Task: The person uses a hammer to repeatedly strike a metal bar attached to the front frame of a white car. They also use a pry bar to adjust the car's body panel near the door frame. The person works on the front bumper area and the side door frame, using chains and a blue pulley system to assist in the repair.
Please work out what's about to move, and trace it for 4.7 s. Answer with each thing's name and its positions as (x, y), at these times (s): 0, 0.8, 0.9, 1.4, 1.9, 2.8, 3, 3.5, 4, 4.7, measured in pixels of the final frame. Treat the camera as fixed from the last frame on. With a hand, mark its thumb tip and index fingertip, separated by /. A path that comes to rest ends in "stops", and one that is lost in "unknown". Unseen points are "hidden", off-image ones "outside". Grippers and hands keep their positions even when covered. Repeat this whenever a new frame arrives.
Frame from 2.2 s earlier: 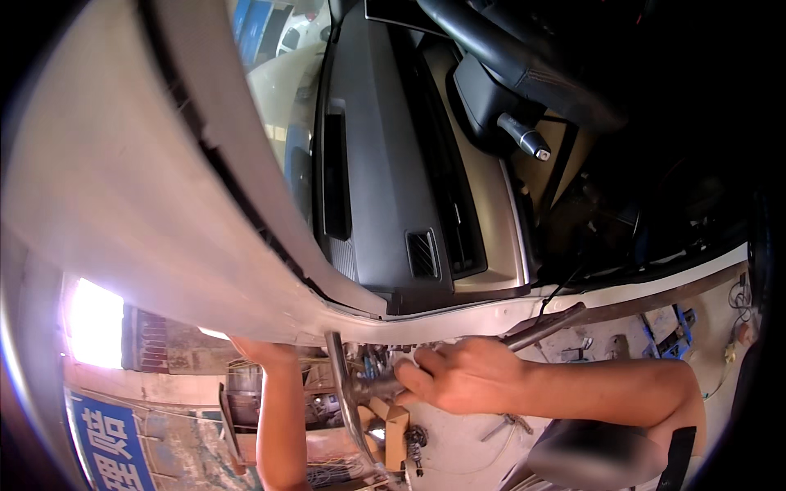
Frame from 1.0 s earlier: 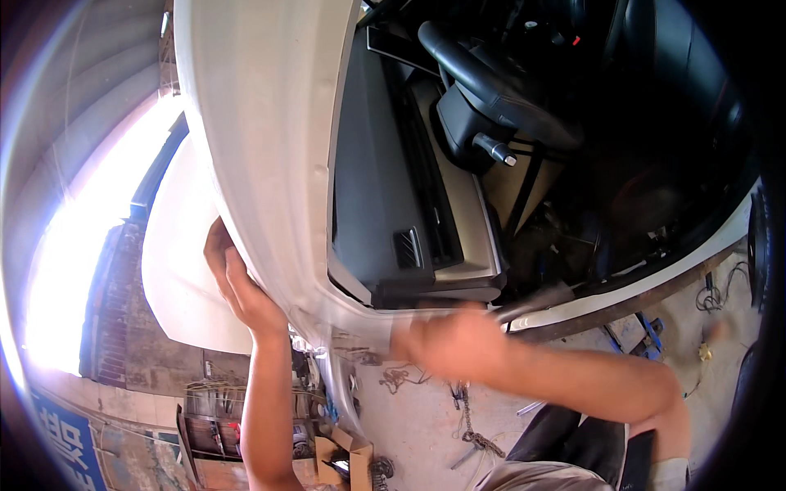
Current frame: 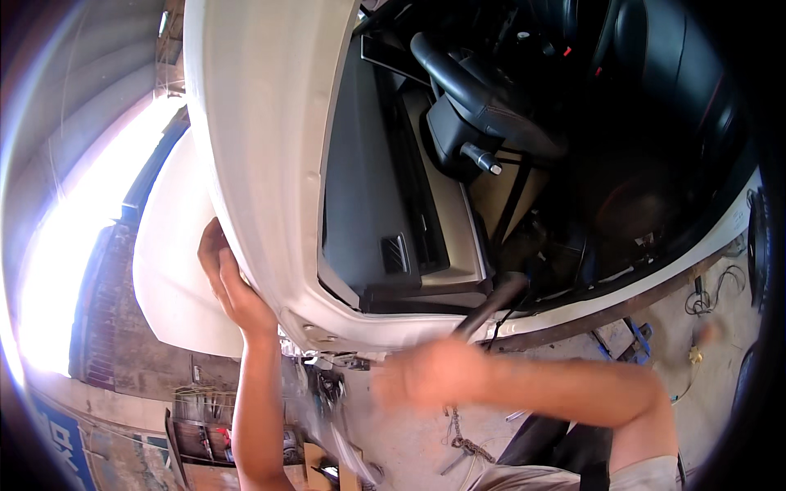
steel body hammer: (387, 399) (366, 362) (378, 436) (372, 353) (380, 337) (591, 389) (634, 423) (658, 442) (666, 473) (659, 474)
left hand: (219, 250)/(220, 222) (221, 251)/(219, 225) (222, 251)/(220, 224) (219, 249)/(219, 224) (219, 251)/(217, 223) (382, 290)/(334, 264) (400, 316)/(357, 283) (363, 282)/(321, 254) (365, 294)/(326, 273) (527, 463)/(528, 450)
right hand: (380, 420)/(402, 398) (365, 399)/(400, 374) (370, 418)/(402, 392) (366, 385)/(405, 362) (373, 373)/(407, 346) (579, 393)/(593, 396) (630, 425)/(634, 436) (655, 442)/(648, 457) (661, 474)/(658, 484) (656, 475)/(652, 481)

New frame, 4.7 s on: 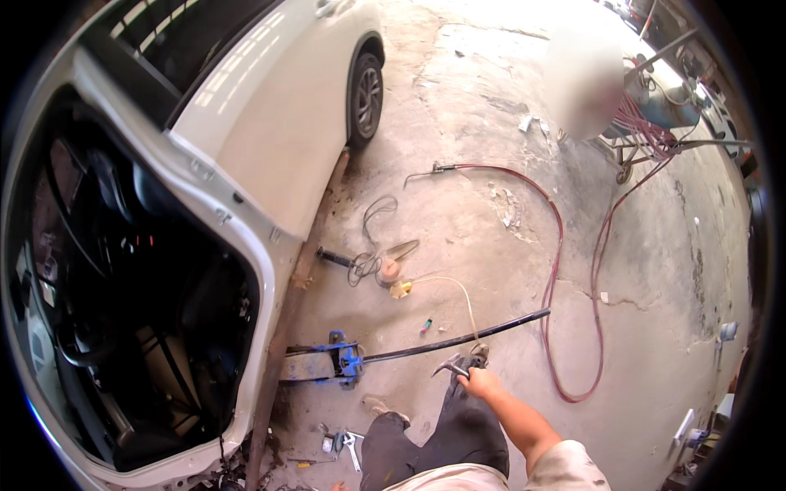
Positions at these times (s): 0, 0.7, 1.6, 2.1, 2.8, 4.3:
steel body hammer: (464, 373) (554, 349) (500, 244) (516, 269) (577, 315) (370, 452)
left hand: (345, 488)/(339, 481) (382, 434)/(377, 430) (429, 338)/(423, 341) (441, 354)/(434, 360) (475, 437)/(468, 437) outside
right hand: (460, 378)/(472, 379) (547, 347)/(547, 357) (495, 241)/(499, 249) (510, 268)/(515, 276) (569, 315)/(573, 321) (370, 456)/(376, 445)

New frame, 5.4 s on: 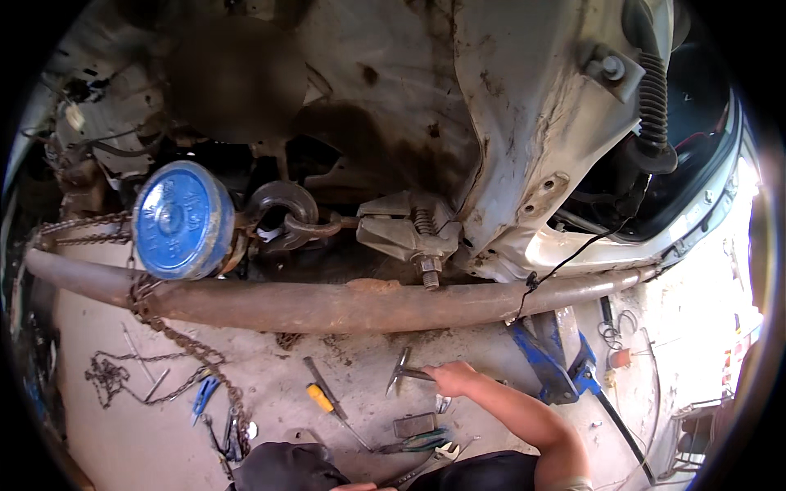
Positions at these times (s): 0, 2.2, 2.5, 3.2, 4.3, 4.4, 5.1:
steel body hammer: (424, 376) hidden hidden hidden (499, 362) (504, 353) (502, 261)
right hand: (440, 387)/(428, 372) (434, 378)/(435, 378) (433, 380)/(434, 380) (431, 387)/(432, 388) (530, 389)/(540, 371) (535, 379)/(548, 361) (524, 283)/(542, 279)

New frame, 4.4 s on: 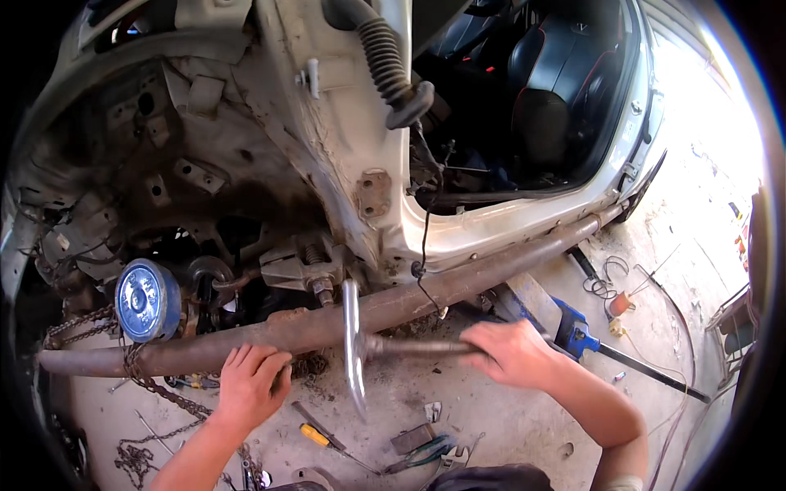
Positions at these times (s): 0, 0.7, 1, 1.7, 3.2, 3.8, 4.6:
steel body hammer: (418, 349) (398, 265) (394, 265) (393, 305) (389, 304) (390, 269) (391, 293)
left hand: (284, 376)/(285, 359) (277, 385)/(260, 352) (281, 386)/(261, 352) (282, 391)/(259, 356) (288, 395)/(264, 356) stops
right hand: (464, 365)/(473, 344) (430, 278)/(449, 267) (423, 279)/(445, 267) (423, 303)/(453, 280) (416, 299)/(446, 274) (416, 275)/(450, 257) (415, 291)/(447, 265)

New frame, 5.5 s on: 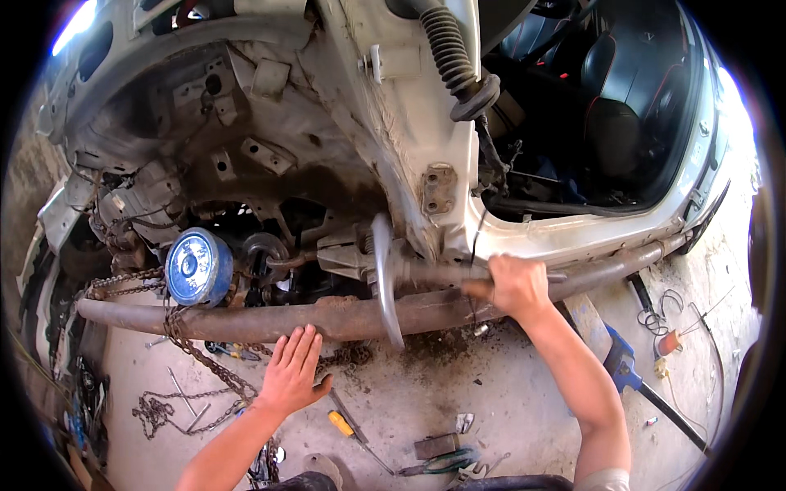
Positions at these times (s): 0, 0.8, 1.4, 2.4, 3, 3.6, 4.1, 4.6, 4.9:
steel body hammer: (440, 274) (454, 301) (440, 275) (518, 428) (509, 436) (509, 436) (510, 439) stops
black wiring harness with ribbed rubber boot: (480, 120) (480, 120) (480, 120) (425, 134) (439, 137) (443, 77) (384, 100) stops
left hand: (328, 380)/(314, 337) (322, 380)/(310, 338) (316, 376)/(301, 332) (546, 165)/(547, 191) (497, 254)/(476, 227) (501, 113)/(485, 119) (491, 377)/(497, 328) (411, 308)/(403, 297) (414, 294)/(404, 284)
right hand: (463, 287)/(499, 277) (469, 297)/(503, 278) (463, 295)/(499, 284) (519, 441)/(527, 445) (508, 449)/(517, 453) (508, 448)/(519, 450) (509, 454)/(519, 457) stops

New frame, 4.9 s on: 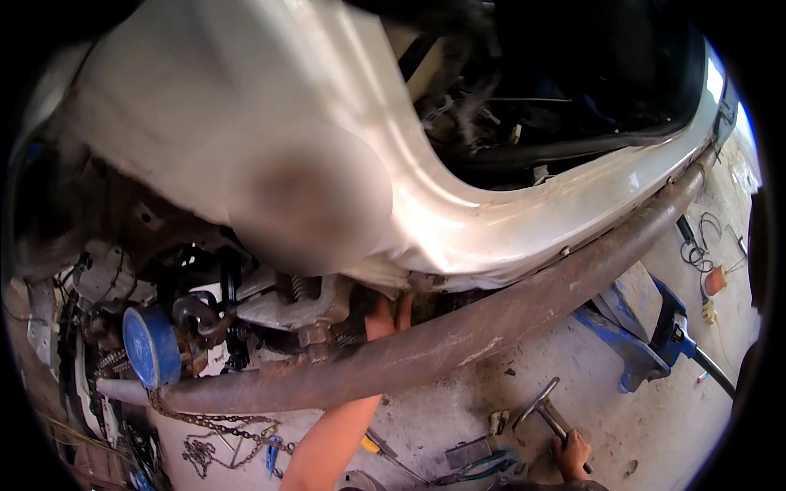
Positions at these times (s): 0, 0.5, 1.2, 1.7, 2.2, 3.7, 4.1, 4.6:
steel body hammer: (559, 425) (562, 417) (560, 420) (557, 422) (553, 424) (568, 434) (566, 385) (554, 371)
left hand: (408, 294)/(393, 283) (419, 279)/(403, 267) (414, 285)/(396, 265) (411, 285)/(388, 264) (395, 287)/(374, 268) (409, 441)/(414, 431) (426, 448)/(439, 438) (334, 442)/(336, 438)
right hand: (556, 441)/(568, 442) (562, 435)/(574, 435) (559, 436)/(572, 435) (556, 437)/(568, 437) (553, 439)/(565, 439) (580, 454)/(585, 460) (571, 413)/(576, 419) (553, 402)/(560, 397)

